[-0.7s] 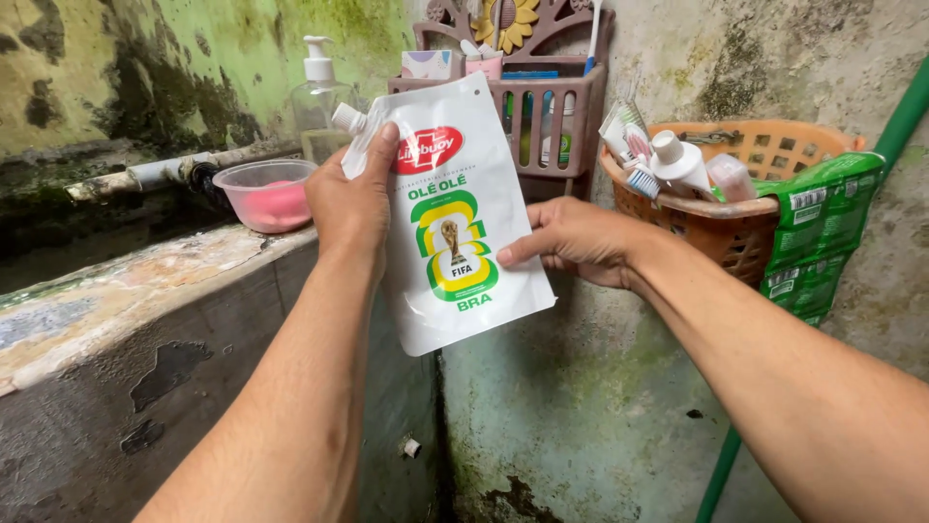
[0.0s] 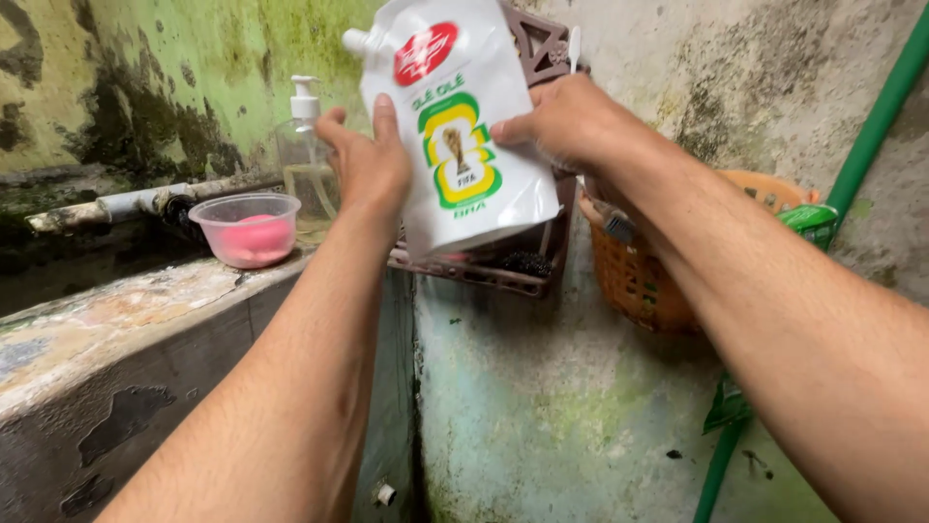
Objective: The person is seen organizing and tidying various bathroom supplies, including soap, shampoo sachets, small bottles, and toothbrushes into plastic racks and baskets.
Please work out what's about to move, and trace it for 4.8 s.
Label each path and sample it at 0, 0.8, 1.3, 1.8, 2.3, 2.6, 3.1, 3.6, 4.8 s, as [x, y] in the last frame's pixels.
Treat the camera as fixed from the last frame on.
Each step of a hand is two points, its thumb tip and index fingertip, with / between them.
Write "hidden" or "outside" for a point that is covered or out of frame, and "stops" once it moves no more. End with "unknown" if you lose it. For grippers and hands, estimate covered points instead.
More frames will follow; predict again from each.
white Lifebuoy refill pouch: [457, 131] outside outside outside [460, 27] [456, 47] [470, 50] [478, 46] [469, 55]
left hand: [377, 97]/[330, 113] [453, 46]/[449, 42] [484, 72]/[460, 59] [464, 77]/[460, 74] [464, 77]/[460, 74] [466, 79]/[460, 79] [465, 77]/[460, 80] [465, 77]/[461, 79] [454, 79]/[445, 89]
right hand: [494, 136]/[501, 142] outside outside outside [513, 68]/[515, 79] [507, 75]/[510, 88] [515, 89]/[517, 89] [512, 95]/[515, 87] [509, 90]/[509, 96]

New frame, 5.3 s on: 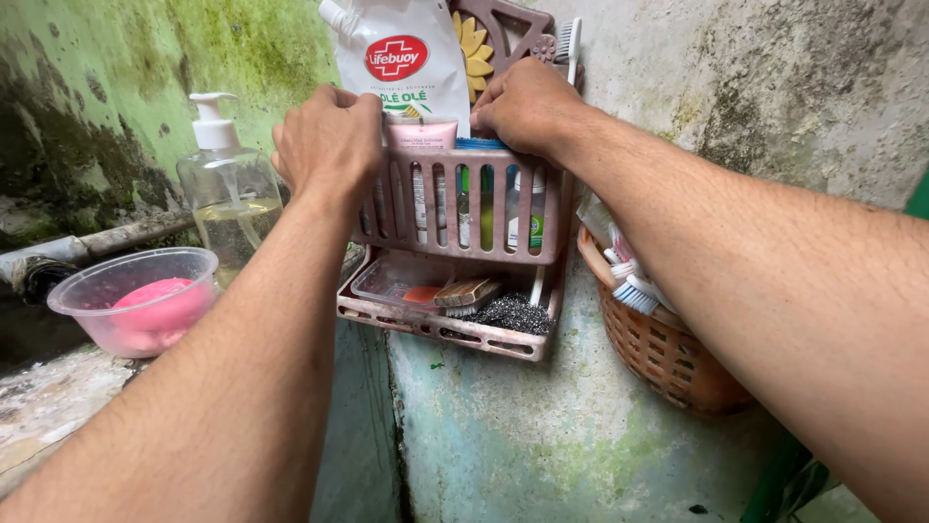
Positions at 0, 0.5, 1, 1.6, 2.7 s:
white tube with teal cap: [595, 221] [595, 221] [595, 221] [616, 221] [631, 84]
left hand: [367, 110]/[354, 112] [396, 130]/[370, 116] [519, 123]/[497, 86] [458, 172]/[478, 146] [517, 102]/[525, 99]
right hand: [477, 120]/[474, 123] [469, 135]/[470, 139] [520, 98]/[516, 93] [627, 214]/[617, 186] [629, 3]/outside

